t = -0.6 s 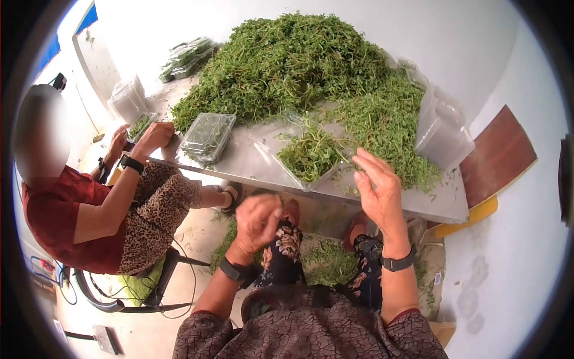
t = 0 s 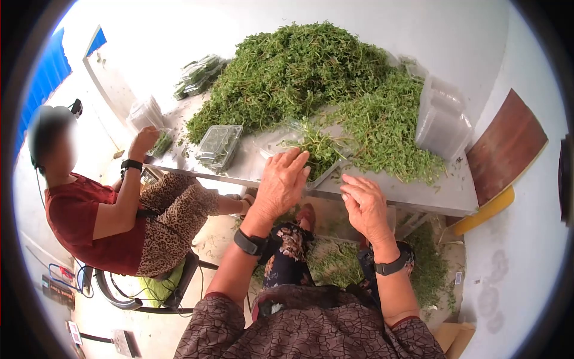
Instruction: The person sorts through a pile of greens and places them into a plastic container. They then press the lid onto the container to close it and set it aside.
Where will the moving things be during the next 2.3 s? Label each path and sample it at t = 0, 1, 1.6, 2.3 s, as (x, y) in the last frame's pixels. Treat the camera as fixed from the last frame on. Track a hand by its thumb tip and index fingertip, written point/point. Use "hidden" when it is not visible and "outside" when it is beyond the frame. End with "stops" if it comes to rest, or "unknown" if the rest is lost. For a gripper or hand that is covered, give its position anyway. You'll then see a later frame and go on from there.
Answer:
open clear plastic clamshell container of greens: (314, 157) (324, 161) stops
left hand: (305, 171)/(306, 152) (317, 157)/(318, 143) (317, 179)/(317, 154) (316, 180)/(313, 157)

